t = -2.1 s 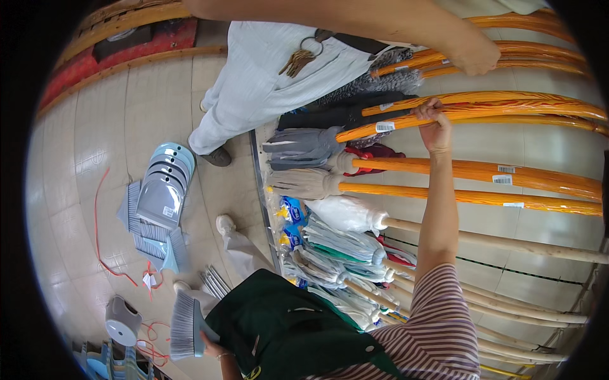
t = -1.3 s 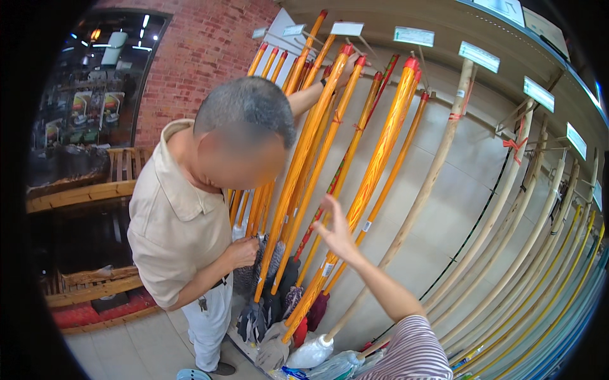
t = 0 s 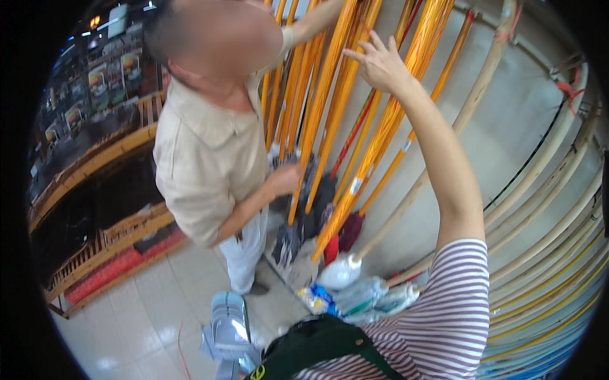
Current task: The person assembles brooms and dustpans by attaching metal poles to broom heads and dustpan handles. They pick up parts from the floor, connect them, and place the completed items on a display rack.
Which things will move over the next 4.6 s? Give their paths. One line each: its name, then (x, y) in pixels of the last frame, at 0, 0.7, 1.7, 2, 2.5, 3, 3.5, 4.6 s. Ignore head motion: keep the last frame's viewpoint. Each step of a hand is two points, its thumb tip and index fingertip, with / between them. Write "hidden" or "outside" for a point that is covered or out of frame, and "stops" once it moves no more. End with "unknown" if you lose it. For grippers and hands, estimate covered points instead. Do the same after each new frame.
stack of gray and blue dustpans: (229, 323) (229, 323) (229, 323) (229, 323) (229, 323) (229, 323) (233, 331) (256, 336)
right hand: (368, 63)/(352, 46) (356, 343)/(354, 335) outside outside (308, 362)/(305, 360) (232, 303)/(226, 295) (232, 309)/(228, 294) (270, 344)/(269, 342)

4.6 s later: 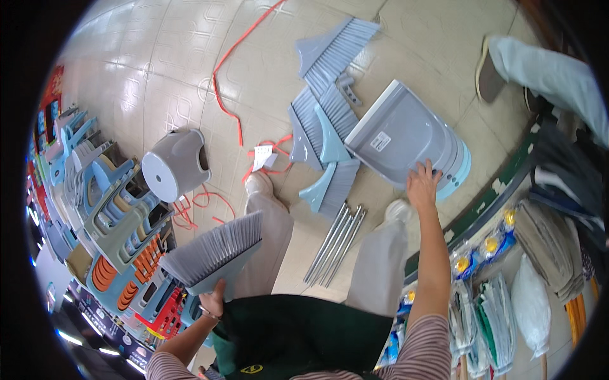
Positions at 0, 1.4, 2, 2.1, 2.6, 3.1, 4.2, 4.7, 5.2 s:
stack of gray and blue dustpans: (409, 142) (429, 182) stops
light blue broom head: (216, 255) (202, 235) (305, 229) (320, 216) (324, 187) (318, 184) (287, 194) hidden hidden
light blue broom head: (329, 188) (329, 188) (340, 174) (348, 161) hidden hidden (326, 178) (331, 203) (323, 236)
light blue broom head: (335, 125) (335, 125) (335, 125) (335, 125) (354, 142) (352, 143) (303, 214) (308, 238) (303, 267)
gray broom head: (333, 50) (333, 50) (333, 50) (333, 50) (333, 50) (333, 50) (331, 41) (293, 136) (286, 126)
left hand: (221, 280)/(213, 273) (204, 261)/(204, 249) (285, 236)/(293, 221) (305, 222)/(311, 210) (343, 136)/(361, 122) (357, 129)/(356, 131) (311, 73)/(322, 72) (315, 149)/(325, 146) (319, 159)/(326, 149)
right hand: (409, 182)/(411, 175) (300, 228)/(306, 220) (312, 251)/(312, 244) (318, 240)/(318, 234) (321, 215)/(321, 209) (312, 216)/(318, 213) (324, 232)/(327, 228) (343, 253)/(344, 250) (334, 282)/(334, 281)

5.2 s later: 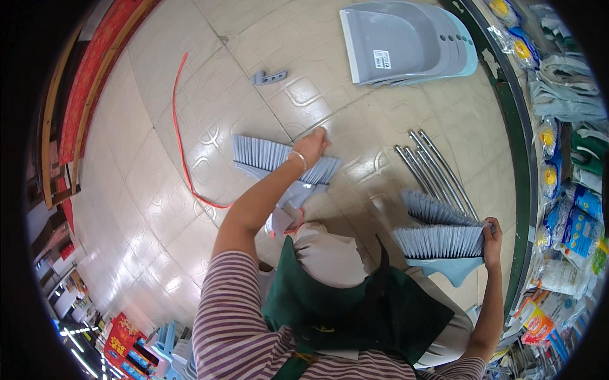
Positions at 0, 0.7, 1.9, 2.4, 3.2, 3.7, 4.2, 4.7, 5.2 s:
light blue broom head: (433, 210) (444, 202) (451, 192) (454, 192) (455, 189) (453, 189) (469, 222) (451, 229) (437, 282)
light blue broom head: (442, 251) (449, 246) (455, 232) (456, 233) (459, 230) (458, 231) (460, 261) (434, 254) (417, 302)
gray broom head: (271, 160) (266, 164) (254, 162) (228, 137) (220, 145) (231, 164) (230, 115) (302, 124) (254, 127)
gray broom head: (312, 179) (312, 179) (312, 179) (312, 179) (312, 179) (239, 186) (244, 126) (328, 146) (269, 145)
small gray plastic comb clip: (269, 77) (269, 77) (269, 77) (269, 77) (269, 77) (269, 77) (269, 84) (351, 121) hidden
left hand: (331, 151)/(325, 138) (315, 194)/(314, 174) (307, 206)/(311, 189) (289, 203)/(280, 171) (246, 166)/(248, 158) (268, 170)/(269, 155) (270, 91)/(268, 84) (339, 126)/(345, 114) (293, 89)/(297, 78)
right hand: (486, 226)/(484, 224) (495, 228)/(493, 226) (500, 218)/(499, 215) (501, 217)/(499, 215) (502, 215)/(501, 214) (502, 217)/(501, 217) (507, 256)/(506, 255) (474, 270)/(474, 268) (439, 335)/(438, 334)

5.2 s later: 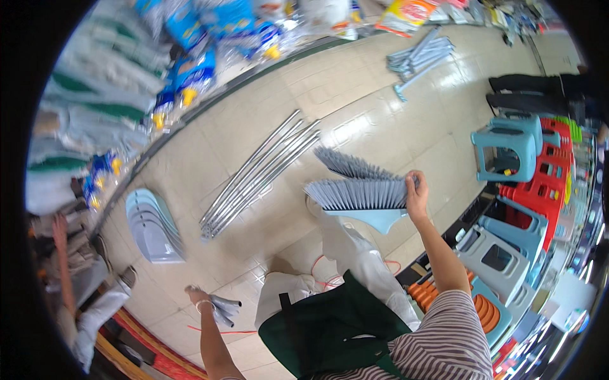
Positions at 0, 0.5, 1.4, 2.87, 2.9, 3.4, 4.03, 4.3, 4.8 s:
light blue broom head: (352, 165) (462, 145) (379, 93) (393, 81) stops
light blue broom head: (362, 201) (463, 184) (391, 111) (379, 92) stops
gray broom head: (224, 309) (261, 245) (337, 91) (337, 77) (337, 77) (337, 77) (337, 77) (337, 77) (333, 72)
gray broom head: (226, 317) (298, 259) (368, 77) (360, 70) stops
pale blue broom pole: hidden hidden hidden hidden hidden (421, 53) (431, 61) (435, 69) (471, 64)
dustpan handle with blue comb: hidden hidden (426, 45) (403, 45) stops
left hand: (197, 287)/(190, 283) (230, 210)/(222, 198) (329, 73)/(322, 68) (373, 105)/(361, 91) (373, 105)/(361, 91) (375, 104)/(363, 90) (378, 100)/(375, 86) (343, 96)/(331, 92) (322, 83)/(323, 86)
right hand: (410, 176)/(410, 175) (505, 172)/(503, 172) (388, 82)/(386, 83) (398, 49)/(394, 47) (397, 49)/(394, 47) (409, 59)/(406, 55) (426, 63)/(422, 60) (431, 71)/(428, 67) (504, 39)/(501, 39)

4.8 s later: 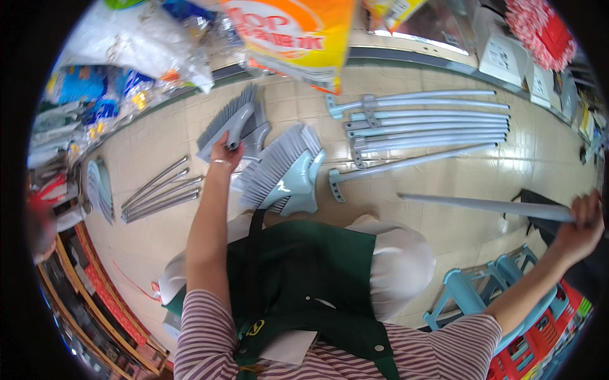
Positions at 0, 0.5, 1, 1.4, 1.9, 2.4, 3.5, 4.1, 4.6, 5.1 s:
gray broom head: (228, 123) (215, 133) (213, 135) (216, 140) (213, 126) (223, 113) (223, 106) (217, 112) (212, 120) (195, 141)
pale blue broom pole: (495, 206) (400, 149) (409, 157) (437, 150) (435, 145) (435, 159) (443, 162) (427, 145) (416, 160) (382, 145)
left hand: (225, 130)/(231, 133) (224, 127)/(233, 124) (224, 124)/(237, 118) (229, 124)/(243, 119) (225, 115)/(237, 113) (231, 109)/(243, 109) (232, 101)/(245, 99) (231, 100)/(242, 95) (224, 110)/(234, 109) (212, 126)/(220, 121)
right hand: (598, 202)/(593, 196) (547, 193)/(543, 198) (544, 200)/(539, 204) (523, 180)/(522, 171) (480, 153)/(473, 146) (467, 165)/(469, 157) (479, 173)/(477, 163) (473, 151)/(460, 155) (393, 169)/(399, 152) (374, 157)/(384, 151)

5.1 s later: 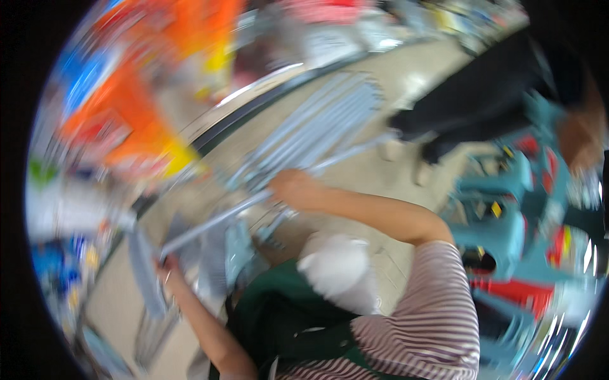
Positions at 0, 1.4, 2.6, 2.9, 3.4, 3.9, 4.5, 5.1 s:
gray broom head: (147, 273) (138, 293) (158, 250) (152, 256) stops
gray broom head: (183, 242) (183, 242) (190, 245) (181, 256) (177, 269) (183, 271) (185, 272) (179, 275)
pale blue broom pole: (276, 190) (255, 243) (227, 171) (224, 170) (222, 164) stops
pale blue broom pole: hidden hidden hidden hidden (306, 145) (306, 145) (299, 150) (332, 123)
left hand: (153, 253)/(156, 246) (144, 285)/(146, 279) (192, 252)/(196, 268) (180, 259)/(185, 260) (178, 285)/(184, 276) (182, 275)/(189, 271) (185, 271)/(193, 268) (171, 264)/(174, 260)
right hand: (274, 203)/(279, 194) (263, 243)/(270, 237) (226, 167)/(220, 160) (234, 163)/(227, 157) (289, 160)/(285, 156) (298, 184)/(293, 179) (294, 157)/(289, 155) (471, 55)/(467, 67)

